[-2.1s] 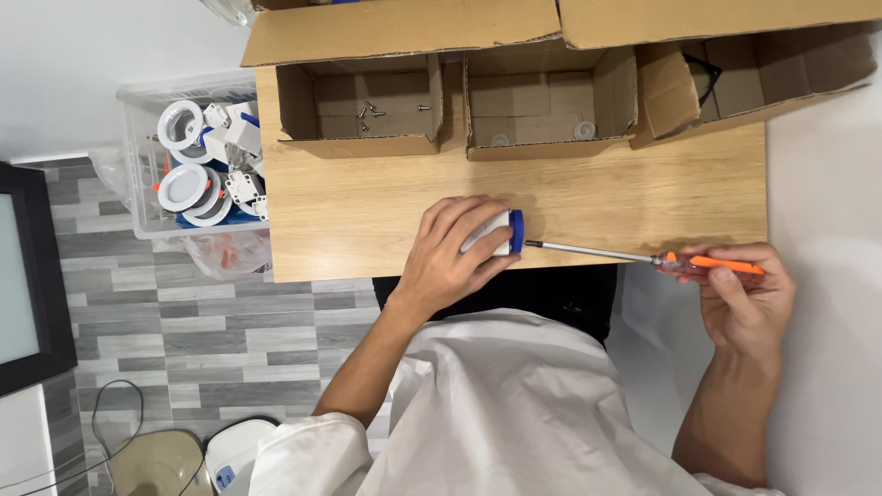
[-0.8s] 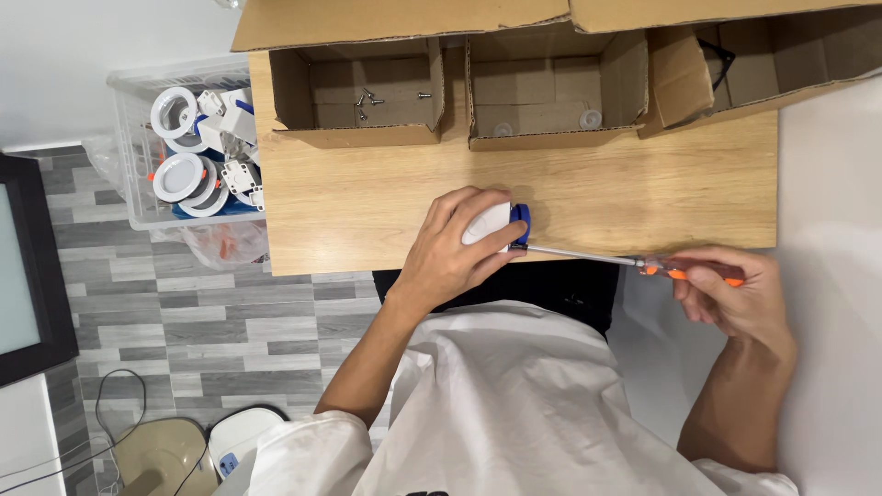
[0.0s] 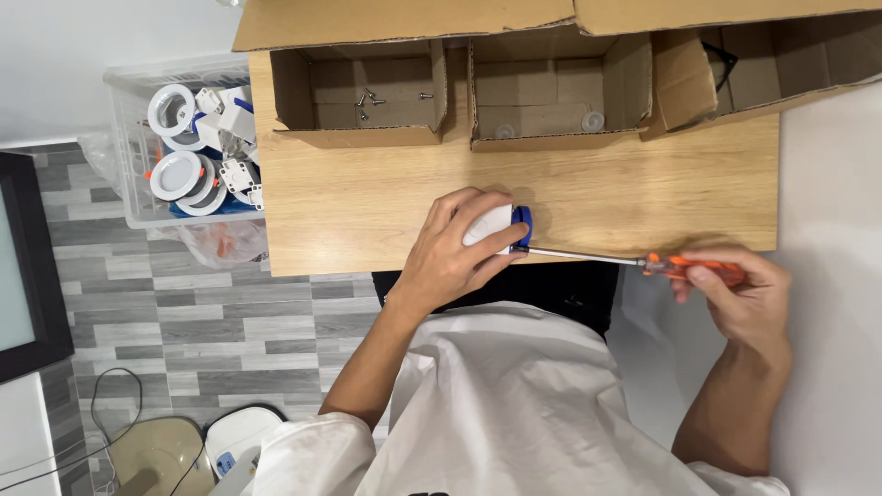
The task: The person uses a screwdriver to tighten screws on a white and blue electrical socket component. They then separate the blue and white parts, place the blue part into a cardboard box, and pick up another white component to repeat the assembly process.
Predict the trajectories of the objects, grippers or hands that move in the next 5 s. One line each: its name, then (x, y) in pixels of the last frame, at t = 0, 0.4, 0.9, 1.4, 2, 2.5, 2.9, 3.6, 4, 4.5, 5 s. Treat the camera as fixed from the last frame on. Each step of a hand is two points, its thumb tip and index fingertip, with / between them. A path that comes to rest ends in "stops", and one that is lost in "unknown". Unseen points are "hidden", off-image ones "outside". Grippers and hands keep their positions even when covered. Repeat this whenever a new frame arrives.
left hand: (523, 251)/(523, 229) (524, 249)/(523, 228) (523, 251)/(523, 229) (525, 250)/(523, 229) (526, 250)/(527, 229) (524, 250)/(527, 230) (526, 249)/(528, 230) (530, 254)/(530, 230) (512, 246)/(529, 229) stops
right hand: (691, 271)/(686, 256) (706, 290)/(691, 236) (687, 280)/(705, 265) (699, 268)/(699, 254) (694, 267)/(688, 253) (695, 251)/(683, 251) (682, 283)/(693, 244) (684, 263)/(681, 241) (692, 267)/(701, 254) (692, 262)/(697, 253) (697, 256)/(692, 249)

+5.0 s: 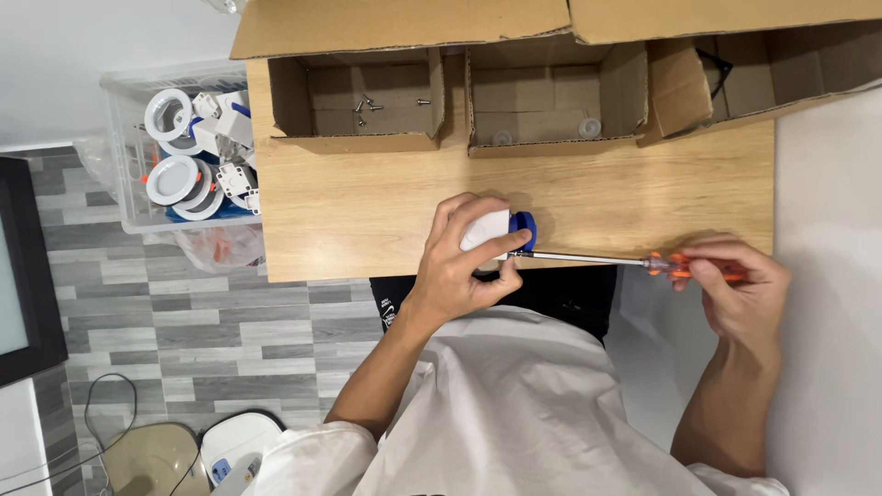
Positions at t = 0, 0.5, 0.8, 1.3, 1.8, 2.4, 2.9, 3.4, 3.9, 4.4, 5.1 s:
orange-handled screwdriver: (641, 262) (654, 270) (665, 271) (666, 265) (660, 250) (652, 252) (640, 257) (635, 253) (636, 254) (634, 254) (625, 256)
small metal screw: (511, 255) (519, 257) (491, 226) (439, 170) (379, 104) stops
left hand: (504, 250)/(526, 235) (519, 251)/(521, 251) (511, 248)/(510, 247) (354, 80)/(331, 98) (539, 271)/(510, 212) (526, 248)/(509, 221) (526, 243)/(514, 219) (523, 239)/(521, 217) stops
right hand: (693, 260)/(688, 253) (711, 285)/(721, 273) (731, 290)/(735, 276) (728, 289)/(734, 275) (724, 283)/(729, 264) (726, 270)/(723, 255) (709, 270)/(708, 257) (706, 264)/(702, 250) (709, 264)/(704, 250) (710, 250)/(690, 244) (672, 280)/(681, 261)

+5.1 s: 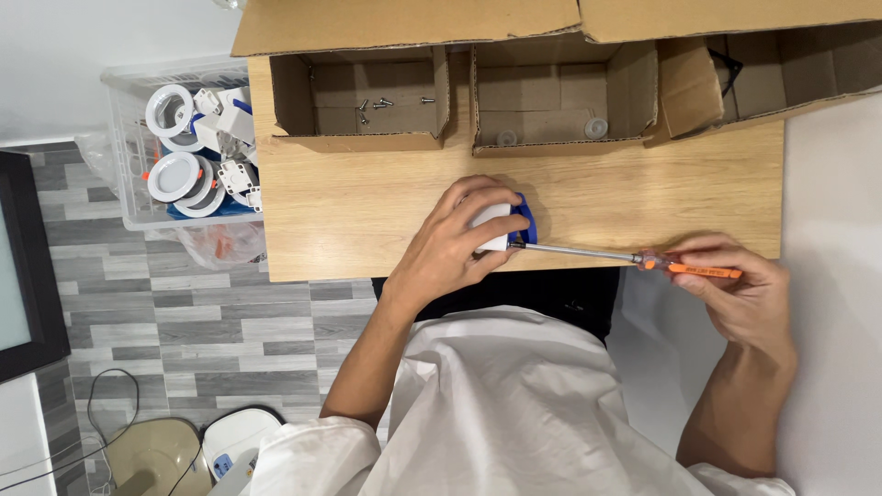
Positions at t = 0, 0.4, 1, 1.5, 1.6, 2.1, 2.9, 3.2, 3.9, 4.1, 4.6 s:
right hand: (679, 283)/(689, 264) (694, 256)/(677, 251) (696, 249)/(681, 258) (686, 275)/(700, 260) (703, 270)/(684, 241) (677, 276)/(689, 264) (720, 270)/(690, 245) (690, 264)/(690, 255) (686, 270)/(693, 259) (698, 276)/(684, 248) (685, 277)/(699, 263)

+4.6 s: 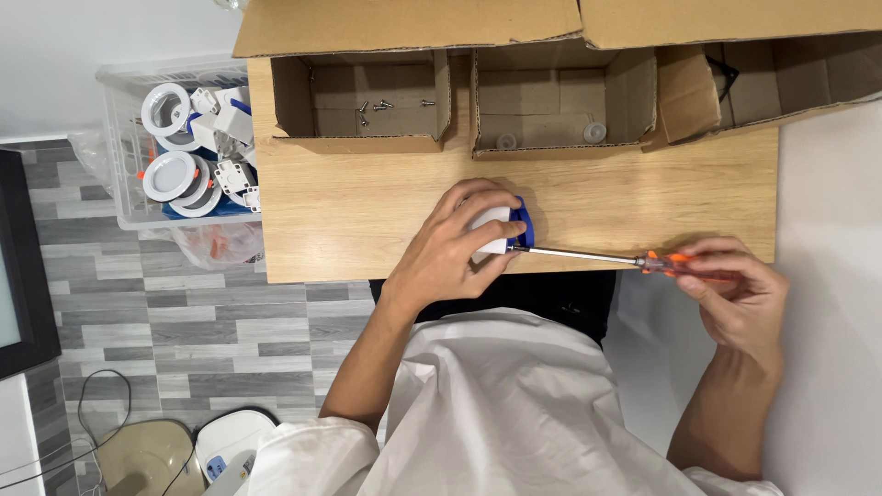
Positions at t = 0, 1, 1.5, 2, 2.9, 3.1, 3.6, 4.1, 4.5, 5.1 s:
orange-handled screwdriver: (631, 260) (634, 265) (636, 262) (657, 267) (648, 224) (640, 217) (635, 208) stops
blue socket cover with black insert: (522, 225) (523, 226) (523, 226) (522, 221) (523, 228) (519, 229) (516, 227) (505, 225) (500, 223) (528, 274)
small metal screw: (513, 248) (514, 249) (515, 249) (531, 252) hidden hidden hidden hidden hidden hidden
left hand: (518, 243)/(521, 230) (503, 249)/(521, 231) (508, 249)/(520, 233) (531, 254)/(521, 253) (525, 258)/(505, 186) (534, 282)/(533, 186) (536, 262)/(531, 192) (525, 255)/(527, 206) (524, 264)/(528, 211) (530, 326)/(522, 252)
right hand: (681, 280)/(694, 268) (686, 278)/(685, 261) (693, 272)/(684, 257) (704, 288)/(717, 271) (680, 243)/(696, 230) (667, 233)/(681, 221) (658, 217)/(668, 213) (552, 250)/(565, 245) (497, 248)/(543, 179) (560, 250)/(553, 225)

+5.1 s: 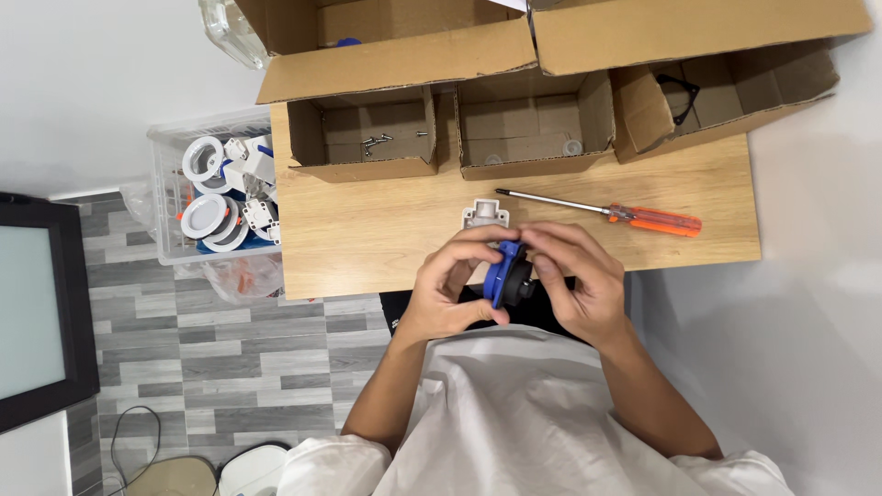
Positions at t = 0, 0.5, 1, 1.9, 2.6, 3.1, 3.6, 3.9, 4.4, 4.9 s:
orange-handled screwdriver: (602, 209) (602, 209) (602, 209) (602, 211) (601, 297) (559, 306) (553, 304) (538, 326) (532, 326) (538, 318)
blue socket cover with black insert: (507, 274) (504, 280) (443, 275) (464, 291) (457, 282) (460, 284) (458, 281) (455, 284) stops
black rubber gasket: (511, 273) (509, 278) (680, 174) (684, 93) stops
left hand: (512, 322)/(502, 256) (514, 327)/(502, 267) (422, 302)/(431, 256) (416, 272)/(474, 261) (418, 260)/(469, 261) (421, 263)/(468, 259) (426, 257)/(469, 263) (433, 254)/(472, 268) (428, 257)/(471, 268) (425, 253)/(468, 262)
right hand: (536, 253)/(527, 230) (536, 258)/(528, 258) (754, 179)/(743, 185) (569, 214)/(571, 204) (607, 296)/(587, 287) (561, 300)/(530, 298) (563, 296)/(523, 294) (536, 323)/(511, 304) (525, 322)/(501, 299) (535, 315)/(510, 301)

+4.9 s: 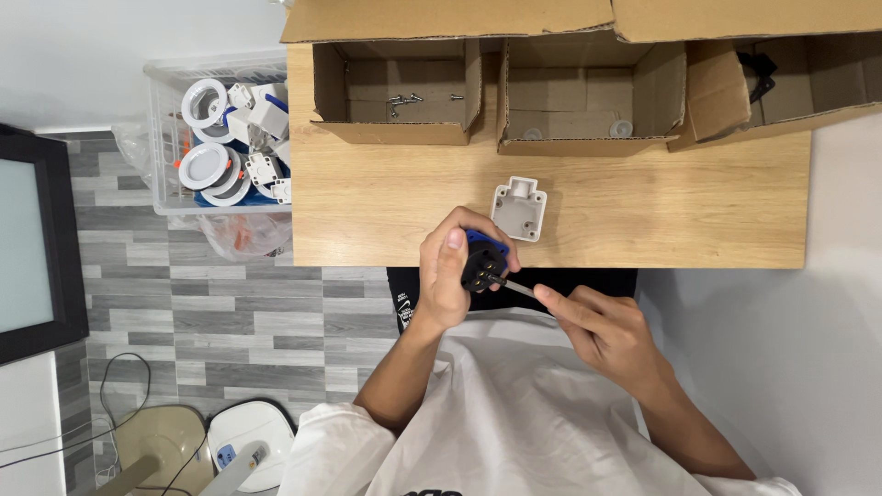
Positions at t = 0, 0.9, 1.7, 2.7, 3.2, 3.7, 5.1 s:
orange-handled screwdriver: (568, 307) (562, 320) (564, 310) (573, 324) (651, 254) (652, 214) (654, 218)
blue socket cover with black insert: (482, 262) (489, 261) (477, 256) (486, 266) (459, 246) (486, 249) (534, 262)
left hand: (458, 229)/(502, 242) (464, 229)/(506, 246) (446, 223)/(492, 235) (457, 238)/(503, 240) (473, 259)/(453, 194) (522, 286)/(457, 219) (531, 307)/(511, 214)
right hand: (561, 303)/(538, 286) (557, 313)/(534, 287) (552, 309)/(531, 288) (562, 315)/(539, 293) (651, 251)/(635, 229) (629, 206)/(619, 196) (535, 312)/(556, 253)

